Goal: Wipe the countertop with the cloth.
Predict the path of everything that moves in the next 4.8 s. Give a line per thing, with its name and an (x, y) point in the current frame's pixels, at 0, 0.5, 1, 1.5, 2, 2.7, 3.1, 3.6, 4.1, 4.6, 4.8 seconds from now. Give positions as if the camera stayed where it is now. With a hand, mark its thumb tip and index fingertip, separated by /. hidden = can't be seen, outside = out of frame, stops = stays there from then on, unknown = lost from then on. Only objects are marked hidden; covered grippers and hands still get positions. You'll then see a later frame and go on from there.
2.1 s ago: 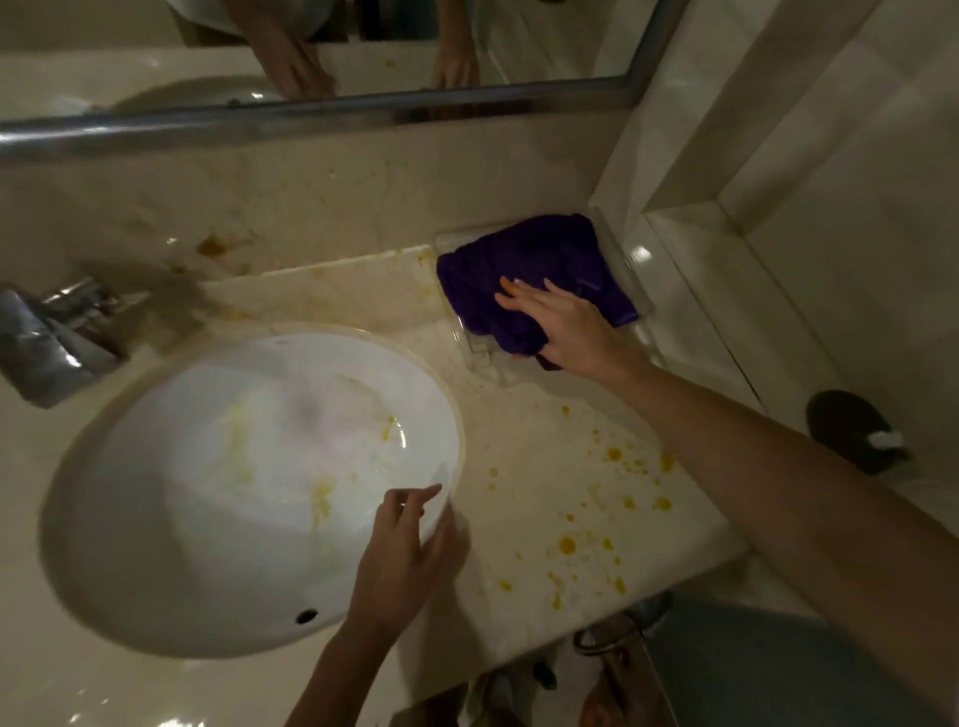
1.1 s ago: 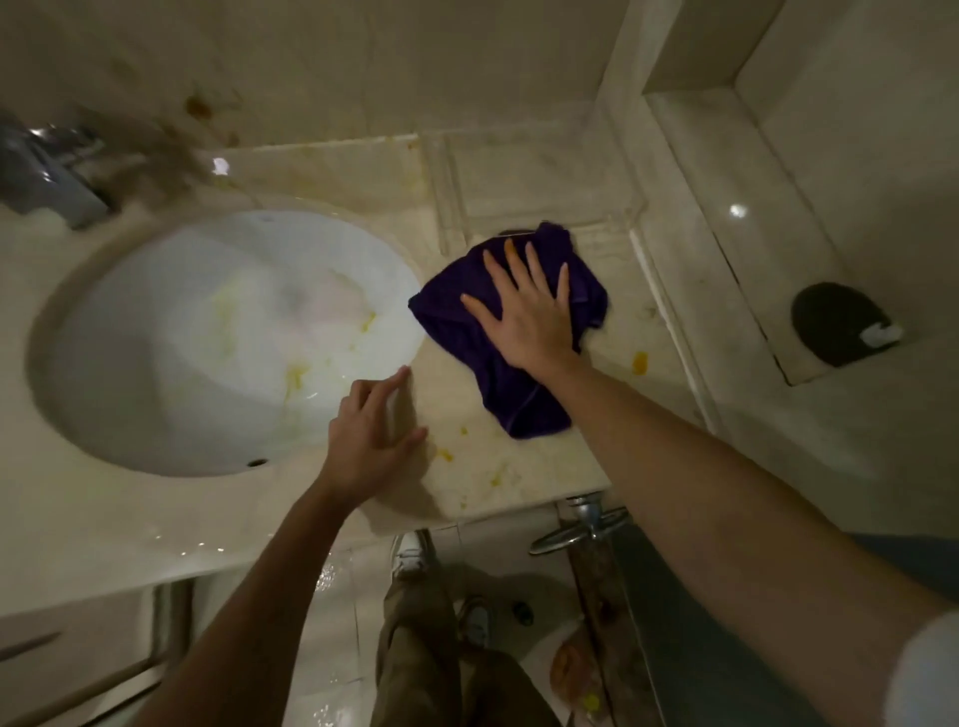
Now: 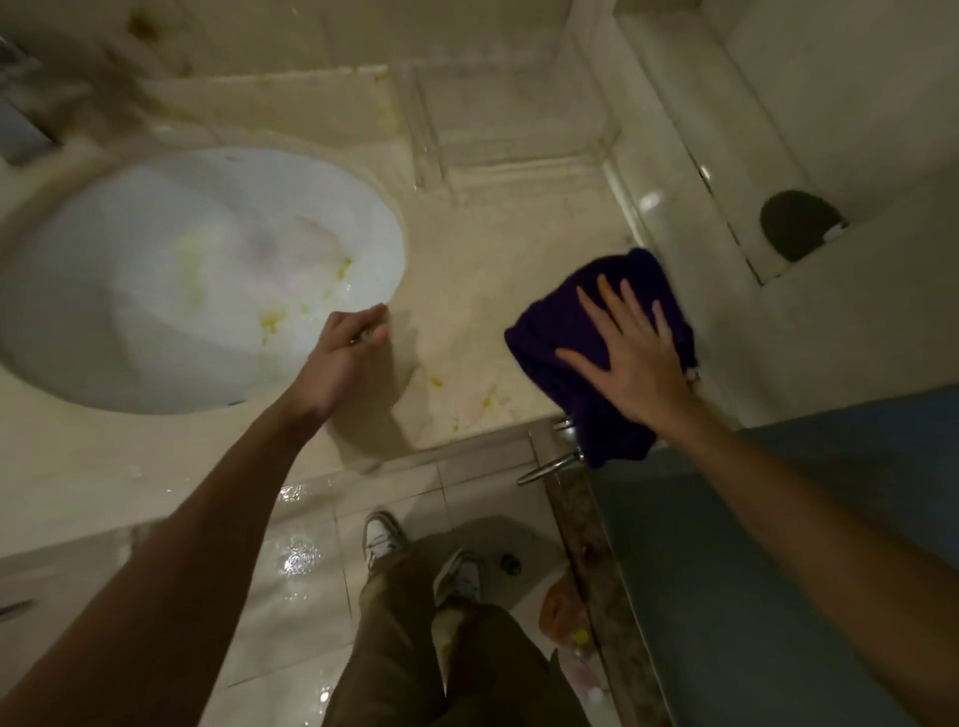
purple cloth: (607, 352) (374, 380) (596, 275) (372, 390) outside outside outside outside outside outside outside
left hand: (383, 329)/(387, 311) (317, 345)/(326, 338) (307, 382)/(321, 376) (110, 422)/(108, 388) outside outside outside outside outside outside outside
right hand: (564, 351)/(585, 294) (309, 424)/(326, 343) (560, 259)/(580, 210) (322, 447)/(332, 366) outside outside outside outside outside outside outside

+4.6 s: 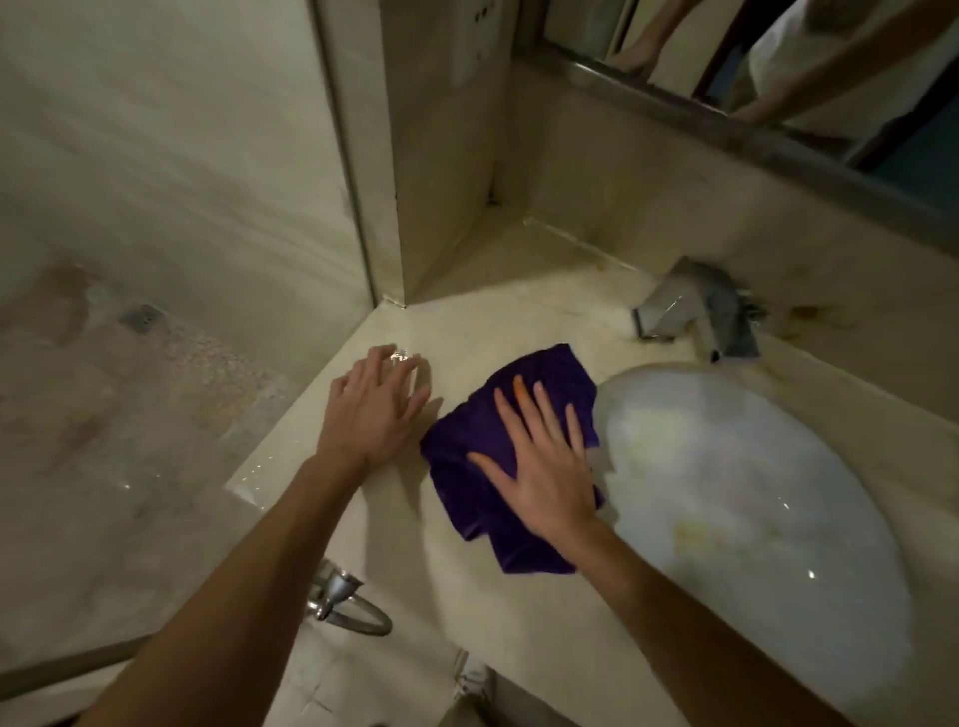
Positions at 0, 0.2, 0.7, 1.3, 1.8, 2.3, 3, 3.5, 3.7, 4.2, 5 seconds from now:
purple cloth: (514, 454) (538, 400) (566, 312) (545, 337) (529, 226) (590, 204) (554, 167) (735, 220) (624, 203) (693, 228) (795, 310)
left hand: (427, 385)/(414, 353) (468, 386)/(452, 345) (466, 404)/(451, 346) (462, 409)/(447, 344) (482, 364)/(467, 326) (481, 365)/(469, 320) (480, 364)/(472, 321) (484, 366)/(470, 321) (482, 368)/(472, 322) (500, 360)/(475, 332) (602, 381)/(596, 340)
right hand: (475, 453)/(504, 396) (498, 377)/(522, 335) (519, 297)/(546, 264) (501, 322)/(510, 285) (526, 230)/(498, 227) (603, 255)/(569, 214) (559, 211)/(526, 153) (745, 256)/(710, 210) (634, 234)/(597, 190) (707, 257)/(664, 232) (786, 321)/(750, 301)

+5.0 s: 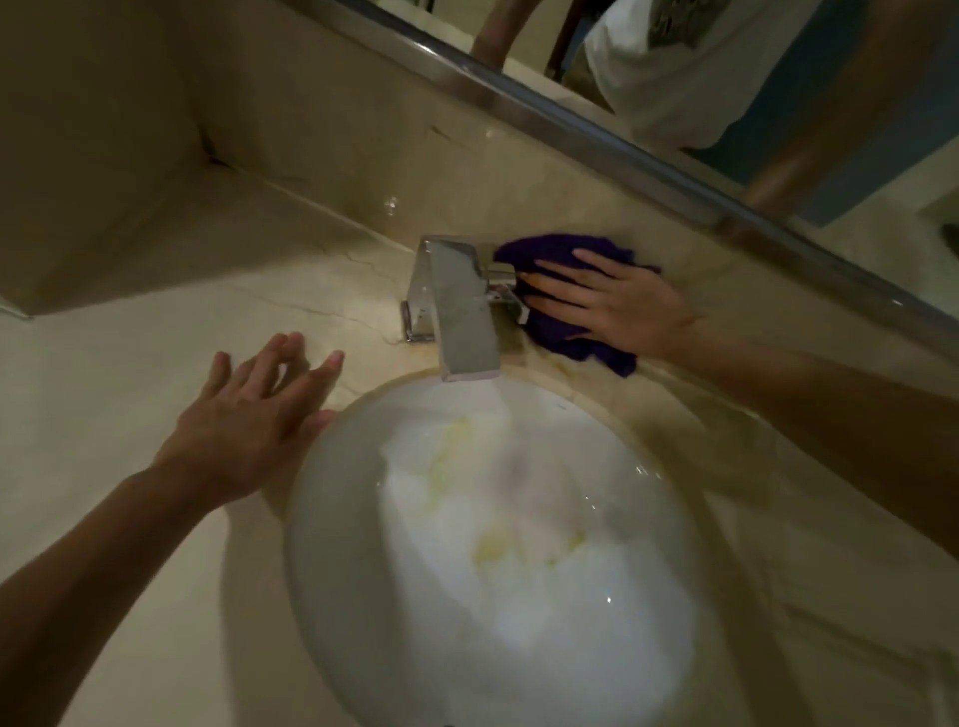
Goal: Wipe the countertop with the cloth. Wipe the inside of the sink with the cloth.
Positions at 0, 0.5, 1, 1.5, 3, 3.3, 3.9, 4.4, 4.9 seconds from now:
purple cloth: (577, 297) (757, 364) (638, 307) (784, 365) (574, 375) (682, 440) (687, 453) (688, 520) (614, 588)
left hand: (327, 409)/(336, 349) (335, 410)/(329, 365) (304, 420)/(310, 368) (328, 405)/(335, 350) (334, 406)/(342, 351) stops
right hand: (570, 309)/(531, 287) (783, 386)/(714, 361) (657, 329)/(605, 309) (803, 382)/(741, 352) (528, 367)/(548, 340) (650, 420)/(679, 393) (647, 423)/(694, 398) (646, 534)/(650, 479) (565, 606)/(558, 557)

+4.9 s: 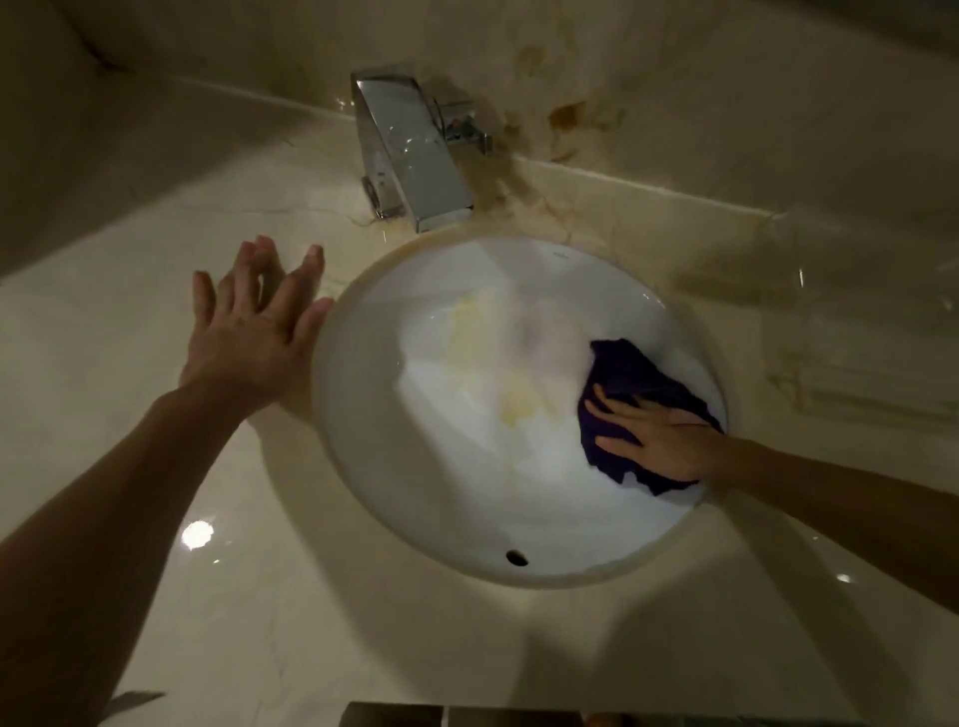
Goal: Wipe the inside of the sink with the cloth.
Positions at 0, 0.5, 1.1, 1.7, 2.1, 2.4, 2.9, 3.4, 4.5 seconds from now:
purple cloth: (644, 417) (408, 435) (605, 368) (443, 335) (632, 370) (650, 436) (479, 462) (582, 373) (623, 437)
right hand: (600, 442)/(587, 403) (387, 465)/(368, 418) (590, 405)/(568, 376) (433, 383)/(410, 347) (638, 394)/(627, 388) (625, 473)/(605, 448) (431, 439)/(467, 422) (558, 398)/(552, 370) (582, 436)/(602, 403)

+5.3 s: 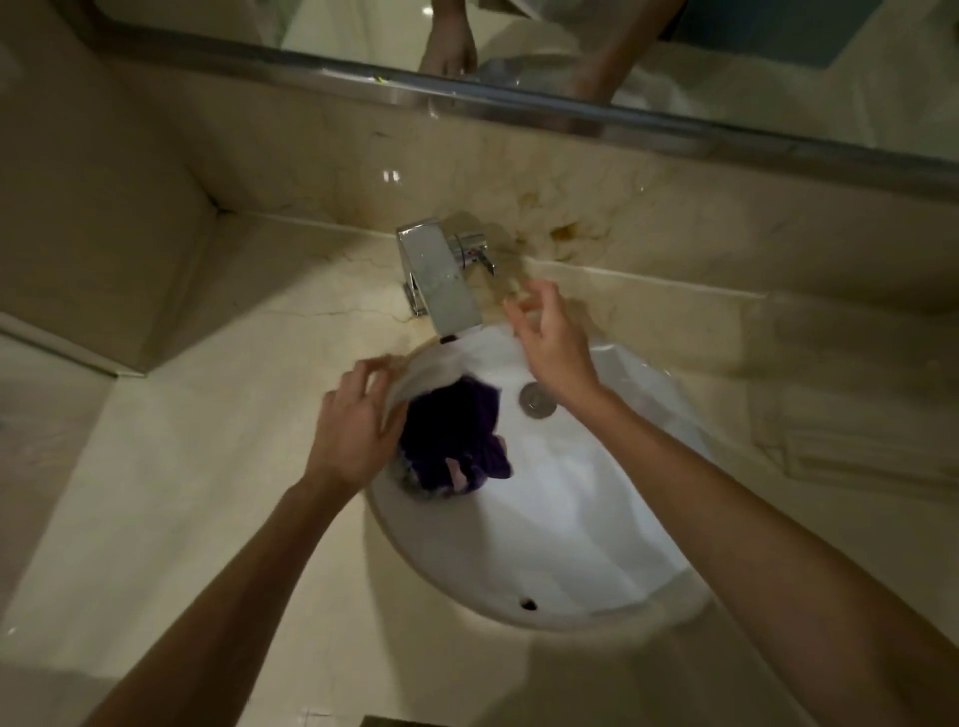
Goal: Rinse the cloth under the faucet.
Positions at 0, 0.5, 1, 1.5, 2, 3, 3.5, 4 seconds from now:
purple cloth: (453, 435) (453, 435) (461, 435) (486, 400) (481, 405) (446, 407) (471, 385) (485, 390)
left hand: (404, 402)/(399, 365) (430, 433)/(433, 414) (452, 437)/(419, 404) (475, 368)/(469, 371) (456, 414)/(461, 365) (474, 391)/(460, 353) (517, 434)/(444, 352) (466, 413)/(470, 367)
right hand: (504, 300)/(520, 286) (498, 253)/(493, 240) (455, 431)/(495, 415) (500, 357)/(523, 356) (507, 344)/(527, 343) (452, 436)/(460, 388) (476, 388)/(480, 351) (480, 339)/(466, 378)

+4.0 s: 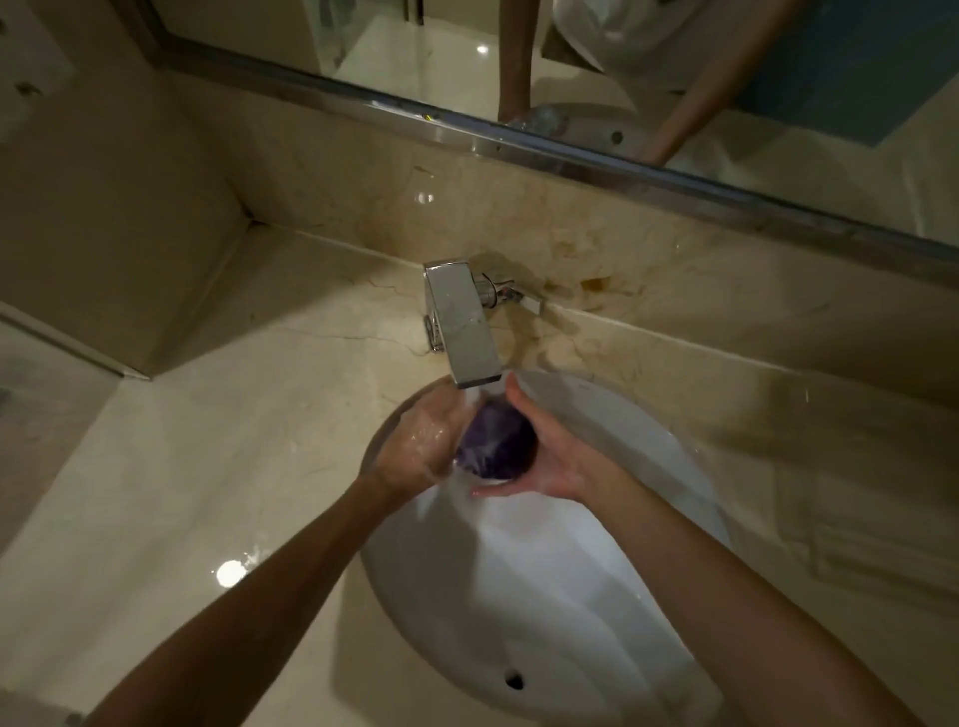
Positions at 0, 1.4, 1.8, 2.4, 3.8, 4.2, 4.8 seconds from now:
purple cloth: (496, 439) (448, 433) (458, 450) (483, 432) (509, 466) (492, 438) (480, 427)
left hand: (472, 458)/(483, 411) (455, 480)/(449, 385) (480, 450)/(461, 411) (480, 410)/(461, 390) (504, 491)/(481, 398) (461, 450)/(466, 410) (482, 434)/(476, 395)

